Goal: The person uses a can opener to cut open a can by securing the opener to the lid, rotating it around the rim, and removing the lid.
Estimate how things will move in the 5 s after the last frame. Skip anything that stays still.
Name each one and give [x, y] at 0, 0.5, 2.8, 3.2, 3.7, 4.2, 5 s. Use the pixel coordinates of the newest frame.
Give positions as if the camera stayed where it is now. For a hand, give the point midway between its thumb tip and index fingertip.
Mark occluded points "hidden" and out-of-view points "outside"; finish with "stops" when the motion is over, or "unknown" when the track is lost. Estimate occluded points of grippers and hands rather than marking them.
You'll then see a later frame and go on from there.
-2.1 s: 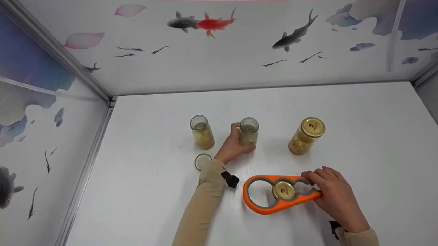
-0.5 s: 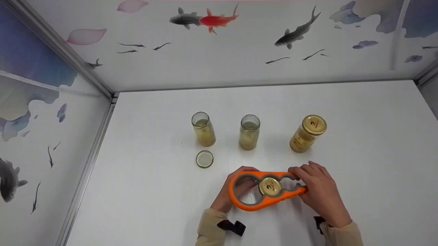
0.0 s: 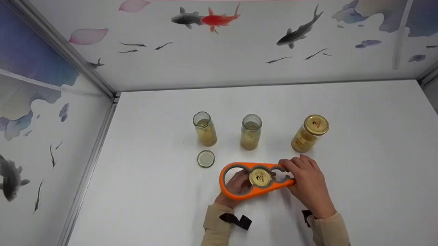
orange and gray jar opener: [257, 180] [255, 169] [272, 177] [276, 178] [281, 178] [299, 175] [327, 175]
gold metal jar lid: [260, 178] [258, 168] hidden [253, 165] [255, 164] [254, 163] [251, 161]
right hand: [287, 172] [286, 164] [299, 183] [304, 185] [308, 186] [325, 186] [355, 192]

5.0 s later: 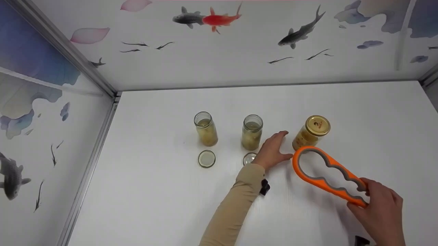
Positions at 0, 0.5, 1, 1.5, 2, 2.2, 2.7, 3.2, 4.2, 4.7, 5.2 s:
orange and gray jar opener: [328, 176] [336, 175] [340, 176] [336, 172] [329, 148] [320, 141] [312, 137] [310, 136] [302, 141] [302, 146] [305, 156]
glass jar of yellow fruit: [309, 136] [309, 136] [312, 135] [307, 137] [305, 142] [303, 142] [304, 145] [304, 145] [301, 151] [301, 153] [299, 157]
gold metal jar lid: [318, 125] [318, 125] [318, 126] [313, 129] [312, 135] [313, 136] [313, 137] [311, 137] [308, 143] [308, 147] [311, 155]
left hand: [293, 144] [305, 141] [316, 136] [312, 142] [309, 144] [311, 145] [311, 149] [310, 149] [310, 155] [309, 155] [321, 159]
right hand: [356, 193] [365, 194] [368, 195] [364, 188] [360, 164] [351, 156] [342, 149] [339, 143] [321, 153] [320, 158] [323, 161]

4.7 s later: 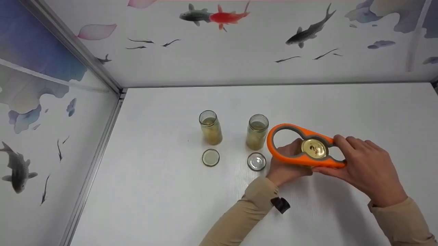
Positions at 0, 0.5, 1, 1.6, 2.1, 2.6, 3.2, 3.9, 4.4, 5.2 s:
orange and gray jar opener: [308, 147] [311, 158] [318, 161] [322, 161] [329, 160] [338, 161] [341, 161] [340, 163] [335, 164] [311, 164]
glass jar of yellow fruit: [307, 154] [305, 158] [305, 161] [302, 153] [301, 142] [302, 135] [307, 132] stops
gold metal jar lid: [314, 149] [318, 157] [324, 160] [328, 161] [335, 161] [343, 162] [345, 163] [344, 165] [340, 166] [315, 166]
left hand: [315, 157] [327, 161] [322, 163] [310, 157] [306, 149] [307, 142] [311, 140] [304, 136] [296, 147] [296, 154]
right hand: [327, 160] [330, 164] [335, 166] [340, 167] [346, 169] [355, 171] [356, 173] [355, 174] [350, 175] [327, 171]

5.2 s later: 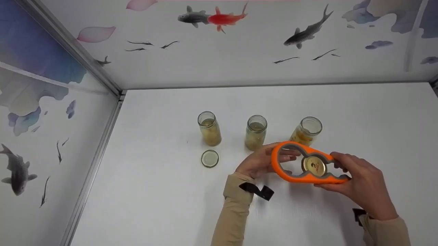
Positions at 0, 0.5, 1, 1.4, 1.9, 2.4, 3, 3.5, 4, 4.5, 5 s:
orange and gray jar opener: [310, 165] [296, 165] [293, 165] [293, 163] [303, 160] [317, 158] [324, 158] [323, 161] [320, 164] [312, 172] [301, 192]
gold metal jar lid: [314, 166] [300, 166] [297, 165] [297, 164] [294, 159] [296, 159] [300, 163] [304, 167] [302, 166] stops
left hand: [295, 154] [295, 158] [295, 156] [297, 153] [296, 157] [303, 158] [311, 165] [310, 170] [306, 160] [286, 163] [264, 159]
right hand: [325, 172] [311, 171] [309, 171] [309, 169] [318, 169] [334, 169] [340, 169] [339, 172] [336, 176] [330, 183] [318, 196]

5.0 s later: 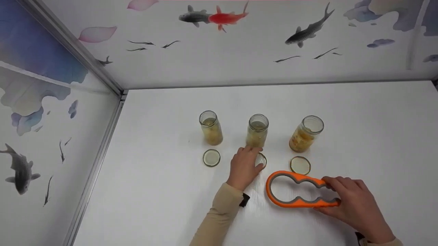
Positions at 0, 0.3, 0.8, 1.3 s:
left hand: [265, 158] [255, 158] [250, 156] [242, 159]

